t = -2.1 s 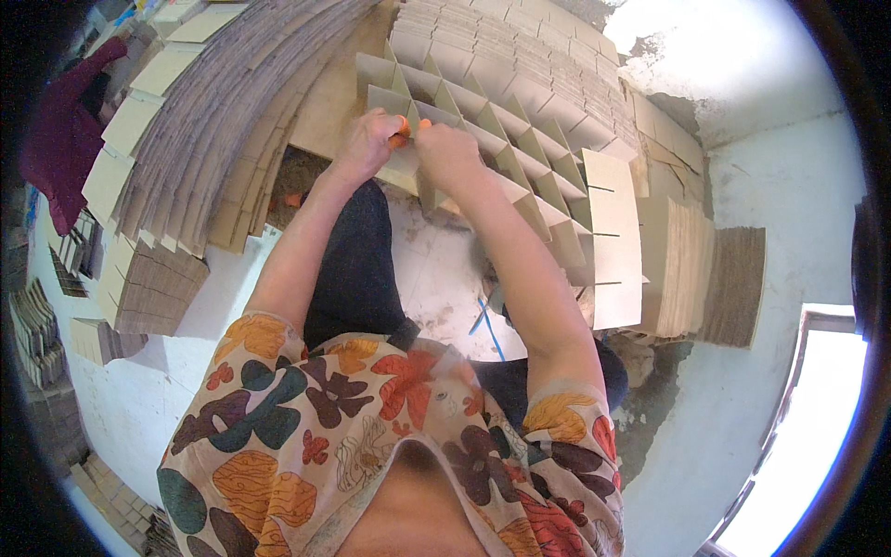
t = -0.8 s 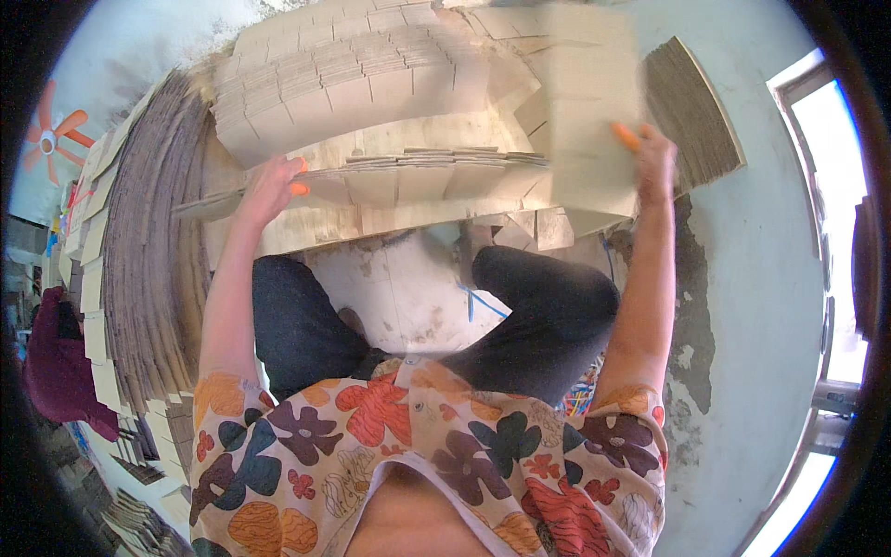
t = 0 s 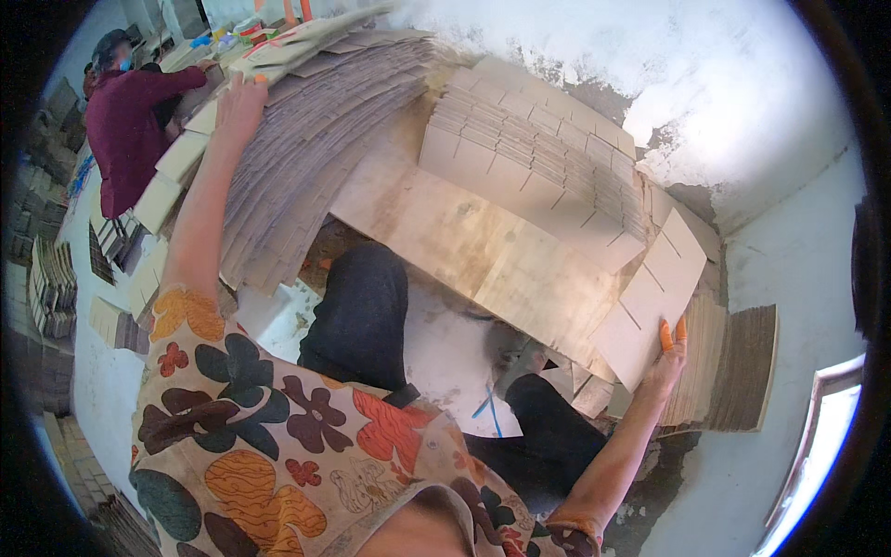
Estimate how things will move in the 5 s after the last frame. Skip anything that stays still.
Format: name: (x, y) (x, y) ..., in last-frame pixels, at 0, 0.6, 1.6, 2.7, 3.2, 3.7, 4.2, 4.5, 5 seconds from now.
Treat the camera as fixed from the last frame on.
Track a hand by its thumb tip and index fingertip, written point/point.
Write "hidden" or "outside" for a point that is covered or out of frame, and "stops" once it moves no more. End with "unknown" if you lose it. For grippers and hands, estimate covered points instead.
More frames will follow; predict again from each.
short slotted cardboard strip: (651, 297) (685, 271) (671, 268) (655, 262) (641, 253) (641, 253) (643, 250) (645, 253) (637, 258)
long slotted cardboard strip: hidden hidden (526, 210) (526, 244) (532, 256) (558, 277) (559, 281) (560, 282) (552, 284)
long slotted cardboard strip: hidden hidden hidden hidden hidden (525, 187) (521, 190) (529, 185) (537, 208)
left hand: (258, 97)/(259, 86) (529, 189)/(529, 169) (593, 235)/(595, 232) (595, 285)/(602, 282) (603, 305)/(609, 295) (590, 220)/(602, 205) (591, 218)/(592, 215) (599, 213)/(601, 212) (608, 238)/(610, 239)
right hand: (674, 329)/(682, 314) (679, 303)/(703, 299) (666, 299)/(687, 293) (641, 312)/(679, 283) (621, 314)/(655, 285) (615, 319)/(652, 286) (620, 318)/(659, 282) (621, 319)/(661, 282) (615, 321)/(650, 285)

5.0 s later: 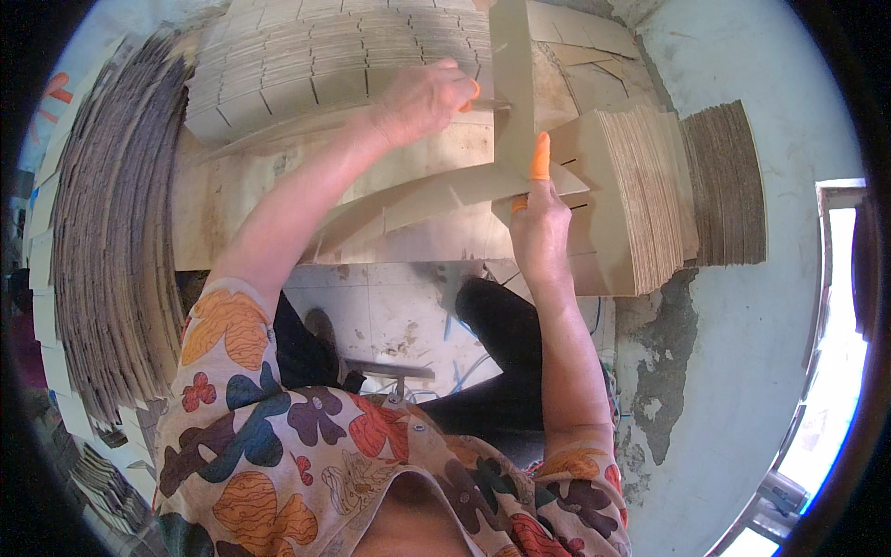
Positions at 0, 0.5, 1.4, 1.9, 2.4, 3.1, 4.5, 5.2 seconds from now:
short slotted cardboard strip: (514, 104) (512, 112) (502, 110) (503, 112) (500, 113) (498, 119) (494, 137) (484, 175)
long slotted cardboard strip: (411, 202) (407, 218) (408, 220) (408, 223) (406, 224) (406, 227) (389, 248) (378, 268)
long slotted cardboard strip: (341, 123) (410, 147) (406, 148) (406, 152) (402, 153) (396, 159) (375, 180) (364, 203)
long slotted cardboard strip: hidden (320, 94) (320, 98) (320, 97) (313, 110) (313, 109) (312, 143) (330, 152)
left hand: (458, 100)/(460, 101) (452, 89)/(441, 50) (434, 71)/(434, 69) (430, 67)/(428, 68) (431, 66)/(432, 66) (427, 72)/(427, 72) (423, 89)/(423, 82) (430, 124)/(427, 113)
right hand: (522, 200)/(546, 138) (518, 218)/(539, 157) (513, 220)/(531, 163) (514, 226)/(530, 164) (513, 229)/(528, 166) (517, 232)/(525, 172) (521, 244)/(522, 177) (513, 255)/(503, 208)

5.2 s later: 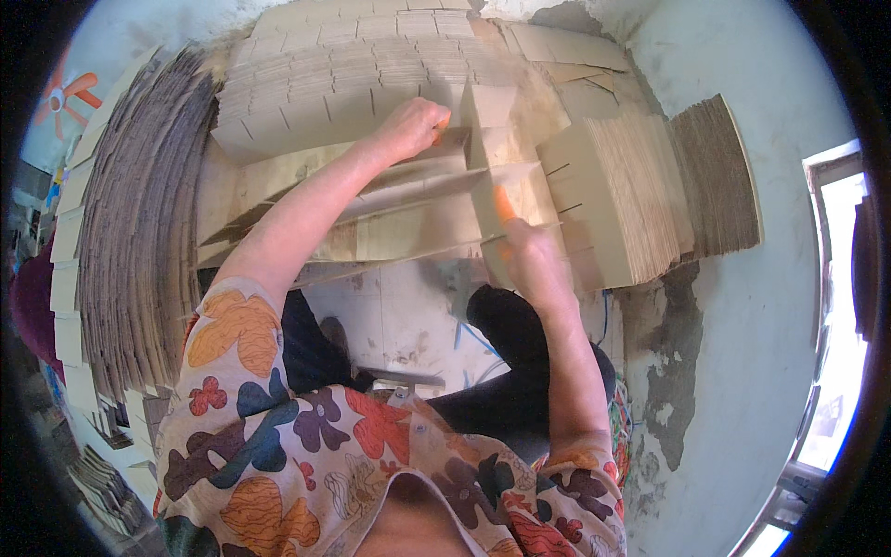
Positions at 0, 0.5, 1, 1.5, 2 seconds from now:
short slotted cardboard strip: (482, 174) (487, 179) (495, 174) (503, 192) (503, 192)
long slotted cardboard strip: (390, 260) (398, 257) (389, 224) (399, 228) (393, 231)
long slotted cardboard strip: (348, 163) (346, 157) (358, 154) stops
left hand: (436, 137)/(433, 127) (420, 194)/(403, 162) (356, 229)/(349, 216) (366, 233)/(357, 215) (385, 233)/(373, 208)
right hand: (512, 247)/(501, 204) (527, 238)/(517, 195) (538, 223)/(528, 196) (615, 239)/(632, 223) (618, 215)/(627, 219)

